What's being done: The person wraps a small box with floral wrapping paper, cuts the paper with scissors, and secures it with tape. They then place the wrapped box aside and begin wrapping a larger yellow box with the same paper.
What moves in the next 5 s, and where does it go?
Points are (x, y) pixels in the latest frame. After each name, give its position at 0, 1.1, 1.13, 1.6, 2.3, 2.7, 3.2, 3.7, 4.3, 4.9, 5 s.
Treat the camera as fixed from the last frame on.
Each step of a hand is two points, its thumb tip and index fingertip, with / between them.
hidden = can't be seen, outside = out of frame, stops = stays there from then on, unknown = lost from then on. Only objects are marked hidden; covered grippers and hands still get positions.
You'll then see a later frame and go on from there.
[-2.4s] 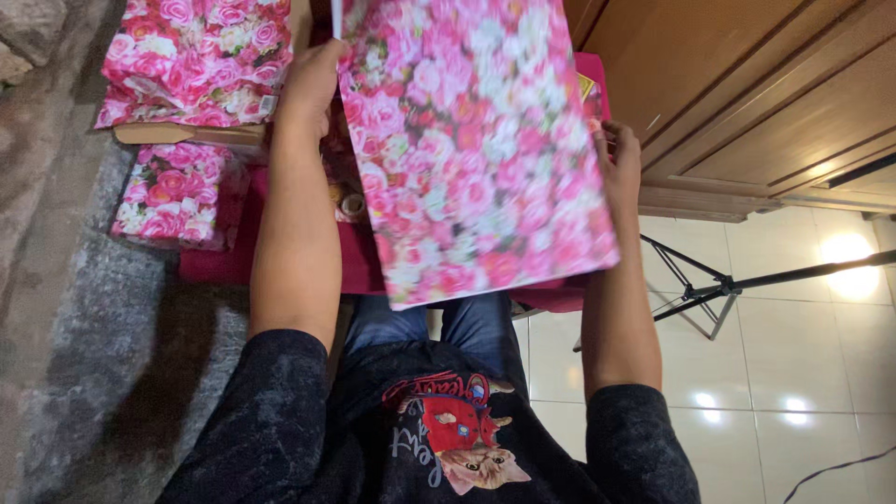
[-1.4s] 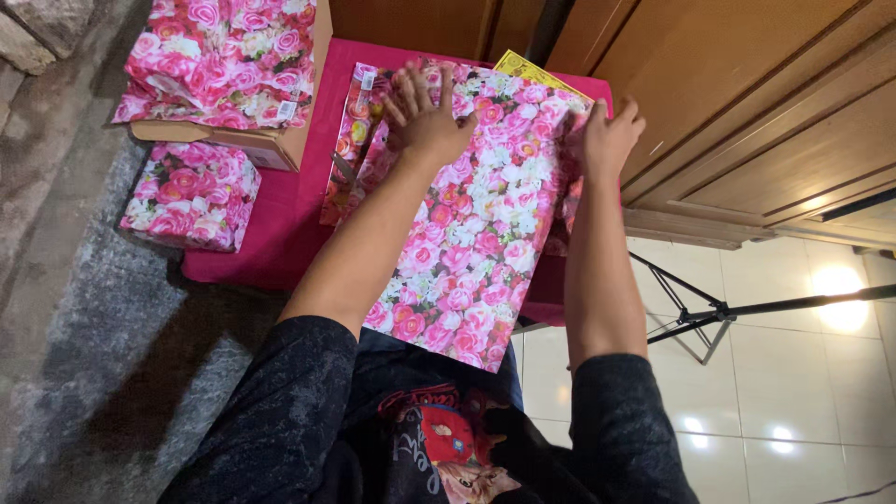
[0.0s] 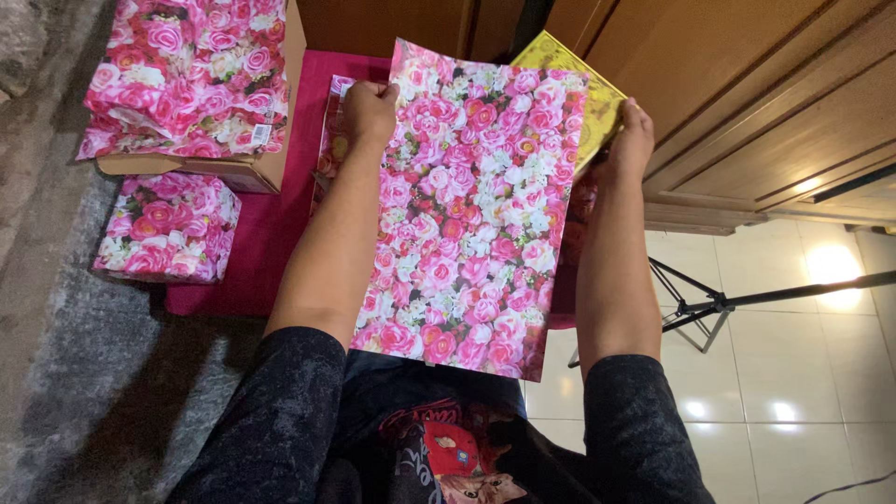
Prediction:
floral wrapping paper sheet: (469, 210) (473, 207) (475, 207) (485, 227) (482, 222) (471, 248) (518, 196) (494, 198) (502, 234) (501, 210) (496, 210)
yellow box: (577, 95) (622, 105) (618, 109) (379, 95) (366, 139) (417, 109) (702, 108) (742, 122) (507, 158) (485, 122) (482, 126)
left hand: (394, 83)/(391, 94) (417, 44)/(444, 63) (421, 45)/(447, 62) (428, 77)/(456, 82) (411, 72)/(426, 58) (449, 102)/(441, 75) (454, 153)/(432, 121) (469, 167)/(431, 125) (427, 164)/(414, 129) (405, 161)/(370, 116) (409, 161)/(361, 118)
right hand: (633, 96)/(626, 97) (651, 166)/(625, 150) (644, 170)/(612, 152) (484, 148)/(464, 124) (458, 150)/(446, 159) (519, 130)/(505, 129) (771, 174)/(742, 161) (802, 200)/(762, 168) (561, 189)/(539, 181) (542, 135)/(527, 136) (537, 138)/(536, 135)

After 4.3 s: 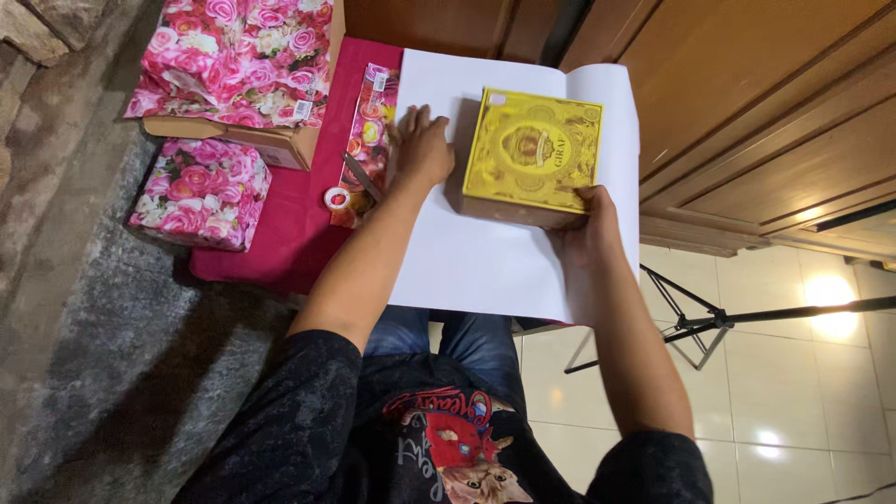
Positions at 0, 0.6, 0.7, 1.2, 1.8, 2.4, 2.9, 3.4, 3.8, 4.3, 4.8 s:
floral wrapping paper sheet: (515, 231) (517, 206) (512, 205) (506, 207) (497, 211) (499, 214) (508, 215) (496, 210) (519, 223) (508, 238) (520, 257)
yellow box: (532, 154) (512, 118) (509, 121) (501, 125) (499, 122) (500, 130) (499, 131) (494, 120) (489, 147) (476, 154) (485, 178)
left hand: (449, 155)/(439, 120) (428, 150)/(399, 102) (433, 150)/(391, 102) (417, 128)/(397, 114) (410, 112)/(396, 105) (413, 104)/(398, 99) (457, 96)/(452, 96) (403, 102)/(412, 109) (393, 123)/(393, 124) (392, 108)/(392, 107) (412, 101)/(409, 98)
right hand: (583, 189)/(560, 179) (567, 135)/(551, 136) (562, 138)/(560, 136) (538, 136)/(557, 142) (514, 148)/(543, 116) (513, 154)/(545, 120) (512, 154)/(543, 120) (510, 148)/(545, 110) (533, 164)/(547, 115) (509, 149)/(533, 156) (513, 156)/(523, 147)

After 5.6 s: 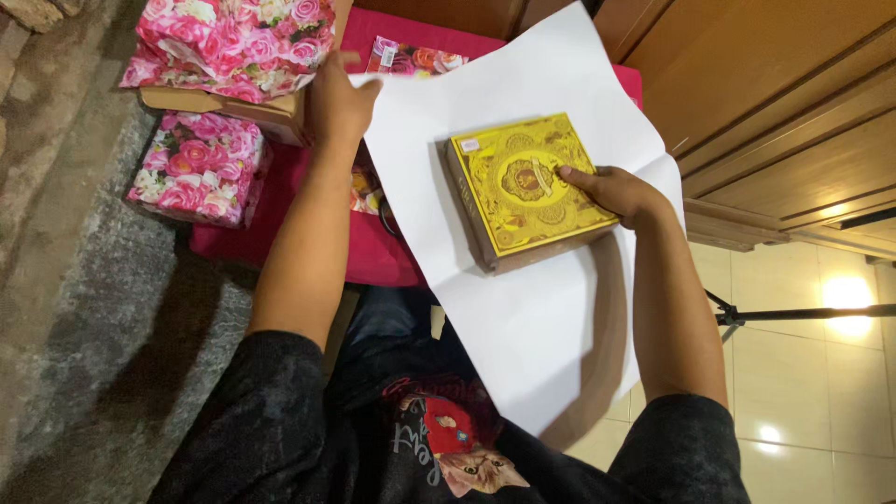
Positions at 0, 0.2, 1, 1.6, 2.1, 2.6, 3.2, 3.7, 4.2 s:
floral wrapping paper sheet: (539, 273) (543, 238) (538, 226) (517, 210) (524, 210) (526, 225) (541, 242) (527, 239) (508, 235)
yellow box: (529, 188) (535, 154) (512, 141) (525, 128) (520, 130) (515, 146) (515, 162) (525, 161) (529, 158)
left hand: (378, 84)/(355, 65) (390, 106)/(372, 91) (400, 98)/(392, 86) (358, 233)/(401, 209) (414, 129)/(415, 138) (400, 144)/(403, 138) (462, 154)/(464, 133) (423, 142)/(430, 135) (378, 123)/(386, 114)
right hand: (564, 169)/(567, 188) (573, 149)/(576, 170) (550, 127)/(553, 148) (562, 119)/(570, 148) (557, 123)/(568, 147) (549, 140)/(563, 166) (543, 158)/(573, 172) (556, 160)/(582, 132) (559, 158)/(581, 137)

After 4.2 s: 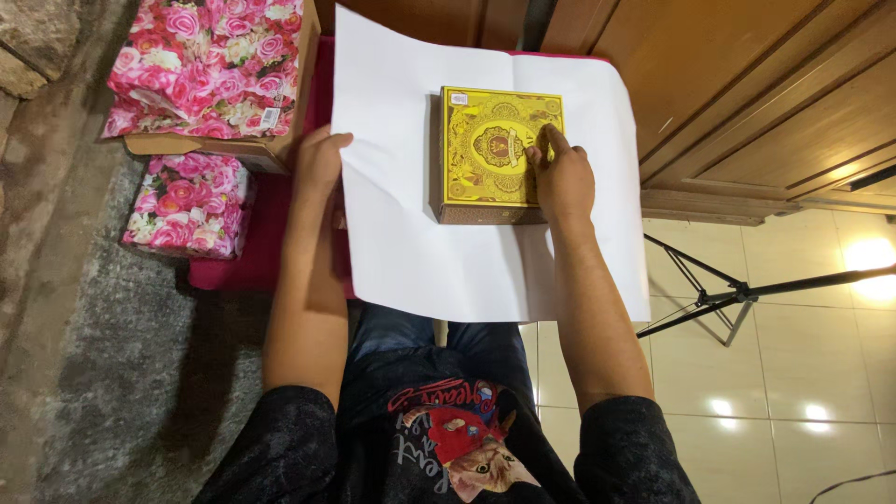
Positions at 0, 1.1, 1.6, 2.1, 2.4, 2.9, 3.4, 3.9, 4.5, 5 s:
floral wrapping paper sheet: (490, 231) (504, 222) (483, 230) (479, 225) (492, 220) (479, 213) (491, 200) (491, 199) (501, 203) (487, 207)
yellow box: (501, 153) (507, 138) (466, 155) (478, 151) (468, 143) (461, 133) (457, 119) (493, 103) (473, 125) (483, 128)
left hand: (349, 135)/(357, 126) (465, 147)/(453, 95) (389, 103)/(383, 101) (374, 80)/(376, 90) (386, 71)/(391, 84) (363, 85)/(368, 98) (408, 90)/(407, 106) (480, 137)/(461, 81) (433, 70)/(426, 66) (463, 73)/(451, 17)
right hand: (530, 150)/(549, 127) (508, 148)/(537, 118) (514, 149)/(531, 128) (528, 149)/(540, 127) (520, 143)/(532, 117) (510, 124)/(527, 111) (504, 115)/(513, 113) (494, 119)/(505, 117) (487, 122)/(508, 107) (483, 136)/(510, 118)

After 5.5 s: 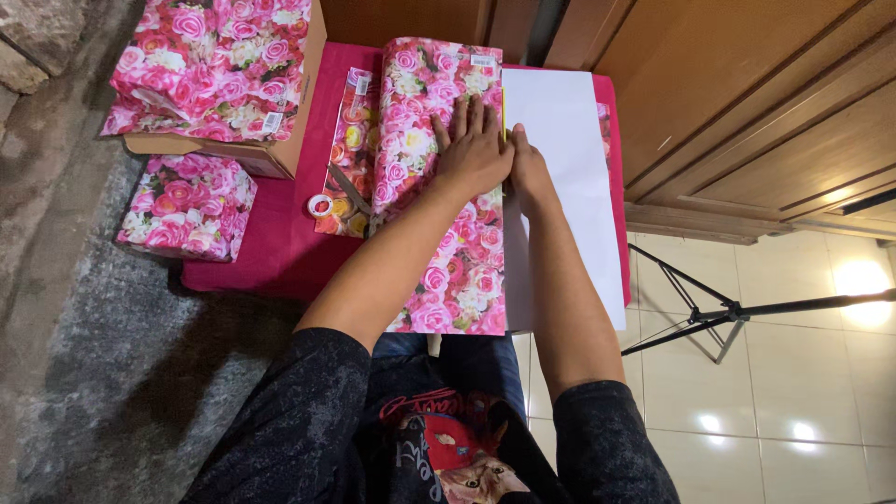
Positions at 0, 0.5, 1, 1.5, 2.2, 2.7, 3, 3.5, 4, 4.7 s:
yellow box: (503, 123) hidden hidden hidden hidden hidden hidden hidden hidden (523, 151)
left hand: (504, 142)/(486, 104) (441, 118)/(434, 85) (414, 133)/(392, 101) (445, 96)/(437, 78) (463, 87)/(452, 81) (507, 84)/(497, 92) (522, 83)/(508, 95) (468, 74)/(451, 80) (422, 78)/(401, 55) (425, 85)/(407, 57)
right hand: (517, 132)/(496, 145) (494, 143)/(505, 120) (504, 141)/(503, 124) (500, 141)/(500, 121) (507, 143)/(514, 125) (511, 144)/(518, 126) (512, 143)/(520, 124) (509, 141)/(518, 122) (516, 135)/(508, 122) (527, 125)/(522, 119)

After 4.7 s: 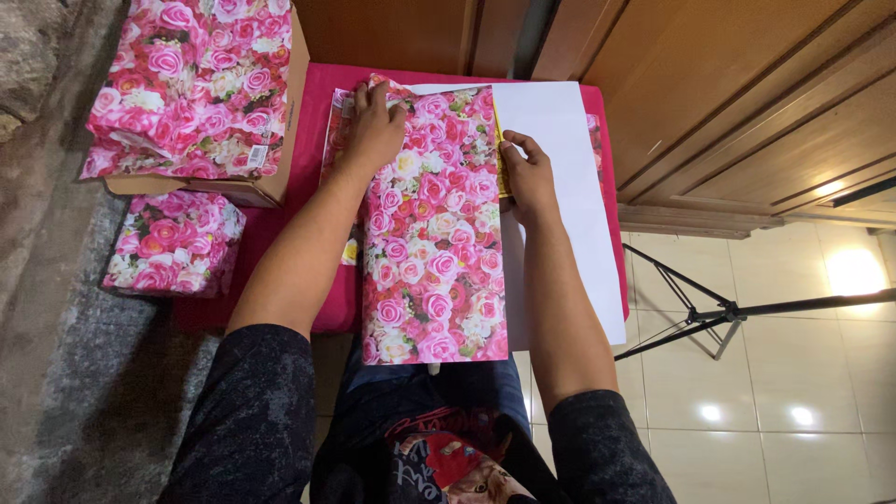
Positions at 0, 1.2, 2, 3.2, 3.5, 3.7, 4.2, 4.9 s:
floral wrapping paper sheet: (476, 221) (472, 201) (474, 204) (473, 215) (479, 222) (479, 222) (479, 221) (478, 214)
left hand: (401, 106)/(382, 77) (401, 110)/(373, 73) (405, 116)/(372, 83) (475, 76)/(468, 83) (477, 69)/(466, 74) (476, 69)/(465, 75) (475, 70)/(461, 80) (471, 69)/(468, 53)
right hand: (505, 143)/(500, 136) (496, 184)/(488, 148) (484, 189)/(492, 134) (446, 153)/(453, 117) stops

